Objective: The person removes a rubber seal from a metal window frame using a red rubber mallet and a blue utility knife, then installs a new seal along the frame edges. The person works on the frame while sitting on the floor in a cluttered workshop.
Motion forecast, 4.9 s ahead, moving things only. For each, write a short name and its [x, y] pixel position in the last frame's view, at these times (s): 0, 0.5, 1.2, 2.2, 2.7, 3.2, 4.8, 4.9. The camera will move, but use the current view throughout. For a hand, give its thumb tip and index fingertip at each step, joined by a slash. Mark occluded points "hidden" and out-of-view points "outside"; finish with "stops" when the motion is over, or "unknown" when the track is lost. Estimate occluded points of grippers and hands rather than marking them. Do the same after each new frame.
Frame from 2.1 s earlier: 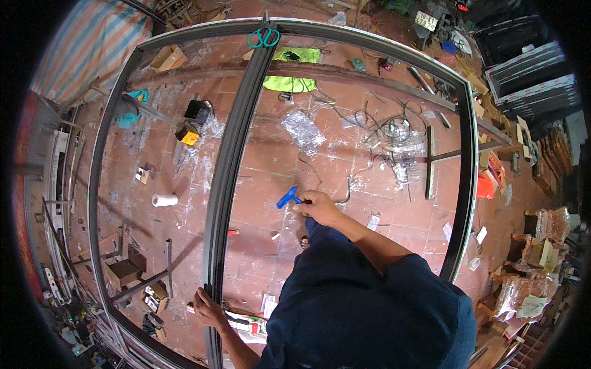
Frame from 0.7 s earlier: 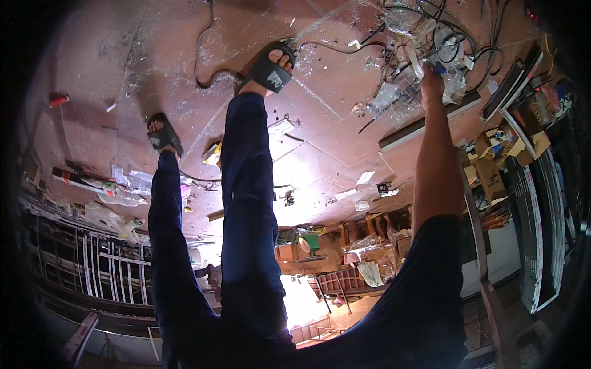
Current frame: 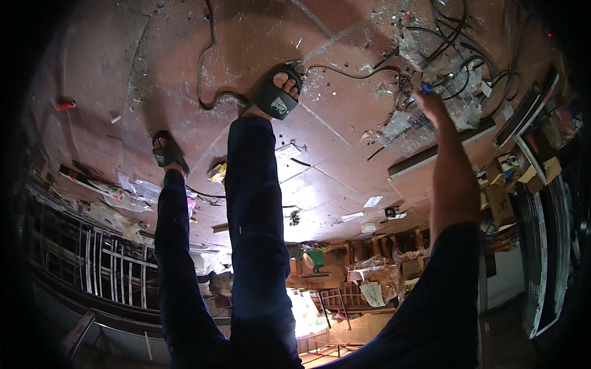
blue T-shaped hand tool: [427, 89] [431, 87] [329, 153] hidden hidden hidden hidden hidden
long black rubber seal strip: [443, 51] [438, 62] [294, 89] hidden hidden hidden outside outside
left hand: [226, 103]/[206, 52] [318, 101]/[315, 56] [134, 240]/[96, 162] outside outside outside [110, 367]/[107, 363] outside/[107, 366]
right hand: [412, 89]/[415, 99] [419, 84]/[427, 89] [313, 148]/[317, 146] unknown

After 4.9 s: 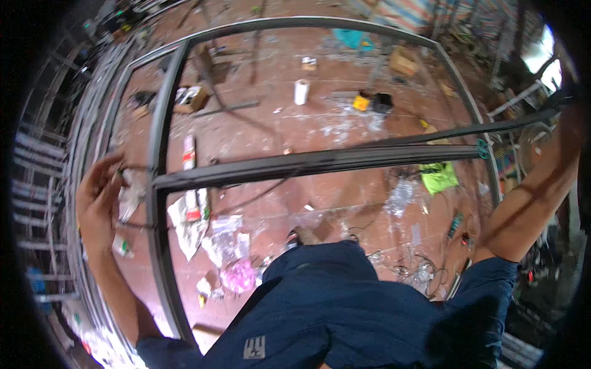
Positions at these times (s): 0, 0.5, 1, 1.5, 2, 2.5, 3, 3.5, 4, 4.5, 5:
blue T-shaped hand tool: hidden [277, 177] [423, 217] [391, 198] [412, 201] [447, 170] [474, 194] [467, 175] [504, 217] [504, 274] [502, 280]
long black rubber seal strip: [295, 173] [263, 201] [285, 224] [282, 236] [333, 196] [449, 164] [414, 193] [426, 174] [431, 180] [406, 182] [418, 183]
left hand: [116, 179]/[118, 159] [264, 237]/[269, 219] [103, 212]/[101, 209] [199, 204]/[198, 201] [185, 167]/[183, 158] [395, 191]/[389, 172] [376, 167]/[370, 171] [398, 187]/[402, 174] [420, 139]/[415, 143] [392, 118]/[388, 119] [414, 130]/[407, 130]
right hand: [506, 28]/[486, 27] [263, 180]/[252, 196] [410, 210]/[404, 214] [363, 203]/[357, 204] [379, 215]/[380, 214] [411, 187]/[408, 184] [442, 217]/[441, 217] [430, 199]/[427, 198] [473, 233]/[472, 235] [490, 288]/[490, 290] [489, 293]/[488, 295]

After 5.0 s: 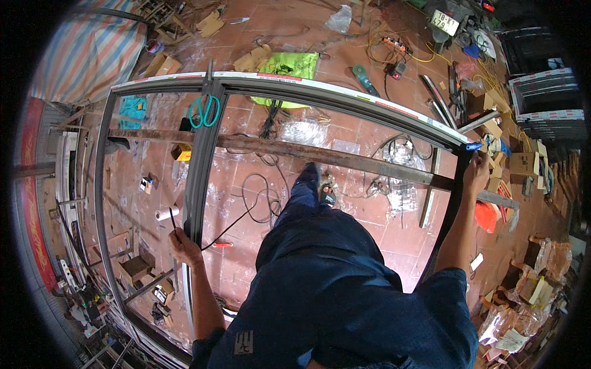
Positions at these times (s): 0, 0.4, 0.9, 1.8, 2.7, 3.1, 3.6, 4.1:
long black rubber seal strip: [248, 209] [253, 208] [247, 216] [253, 217] [256, 210] [258, 207] [250, 215] [215, 244]
left hand: [177, 229]/[179, 231] [176, 228]/[180, 230] [185, 232]/[185, 230] [174, 229]/[181, 228] [176, 230]/[183, 228] [176, 225]/[180, 220] [265, 229]/[271, 230] [227, 257]/[228, 253]
right hand: [477, 151]/[479, 151] [475, 159]/[478, 153] [476, 154]/[481, 148] [478, 152]/[484, 156] [478, 153]/[481, 158] [478, 153]/[487, 150] [272, 218]/[267, 211] [221, 248]/[219, 245]

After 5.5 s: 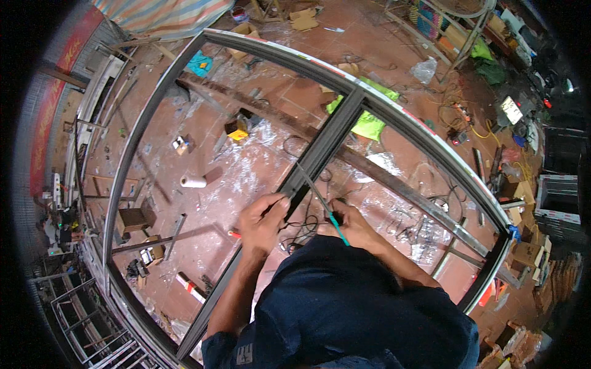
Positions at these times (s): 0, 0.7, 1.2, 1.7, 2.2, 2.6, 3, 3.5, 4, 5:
long black rubber seal strip: [295, 224] [287, 226] [300, 220] [311, 201] [356, 179] [359, 208] [350, 237] [379, 236] [389, 212] [341, 166]
scissors with teal handles: [326, 208] [318, 221] [321, 217] [328, 198] [359, 194] [370, 213] [369, 240] [391, 245] [432, 230] [488, 261]
left hand: [284, 202]/[285, 200] [284, 202]/[283, 197] [284, 198]/[284, 193] [293, 176]/[295, 170] [344, 158]/[344, 154] [365, 178]/[365, 174] [367, 209]/[367, 205] [401, 213]/[401, 210] [440, 205]/[440, 200] outside
right hand: [318, 229]/[325, 219] [314, 247]/[321, 227] [315, 242]/[324, 223] [322, 218]/[331, 207] [354, 210]/[354, 201] [358, 231]/[363, 214] [350, 259]/[367, 246] [378, 257]/[389, 250] [425, 241]/[424, 241] [484, 267]/[494, 270]

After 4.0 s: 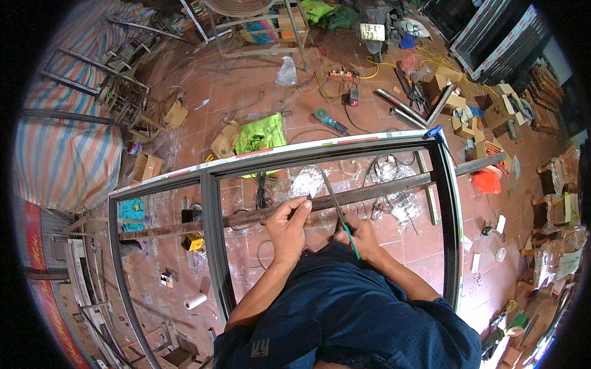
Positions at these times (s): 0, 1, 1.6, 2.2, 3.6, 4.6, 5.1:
blue T-shaped hand tool: [434, 133] [434, 133] [434, 133] [485, 163] stops
long black rubber seal strip: [263, 249] [212, 245] [231, 210] [252, 215] [274, 210] [362, 206] [279, 220]
scissors with teal handles: [341, 217] [448, 171] [439, 141] [475, 167] [444, 156] [446, 151] [446, 151]
left hand: [307, 204]/[307, 200] [59, 169]/[50, 174] [213, 167]/[211, 164] [232, 178]/[232, 176] [261, 181]/[260, 180] [275, 274]/[273, 277] [191, 236]/[199, 238]
right hand: [330, 237]/[344, 230] [442, 187]/[455, 178] [446, 158]/[449, 147] [474, 172]/[479, 173] [446, 175]/[451, 163] [463, 105]/[459, 107] [407, 153]/[401, 150]

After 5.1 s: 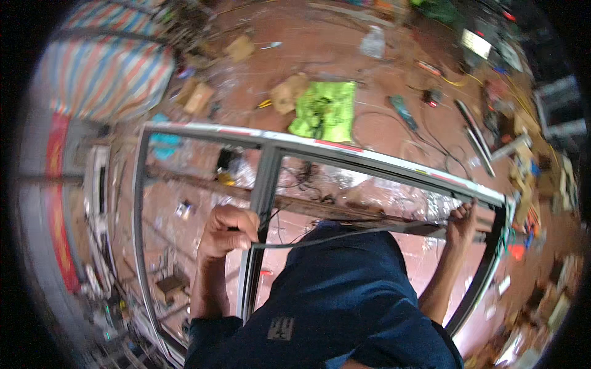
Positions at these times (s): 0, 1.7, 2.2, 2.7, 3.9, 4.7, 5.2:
long black rubber seal strip: [342, 235] [400, 178] [408, 187] [418, 183] [420, 191] [434, 189] [440, 189]
left hand: [245, 247]/[251, 240] [296, 133]/[293, 137] [315, 173]/[313, 173] [354, 168]/[352, 166] [387, 168]/[385, 160] [401, 174]/[399, 168] [393, 171]/[393, 163]
right hand: [477, 203]/[472, 196] [473, 202]/[463, 202] [468, 199]/[458, 199] [468, 197]/[458, 200] [472, 200]/[462, 205] [485, 206]/[479, 209] [491, 208]/[481, 205]

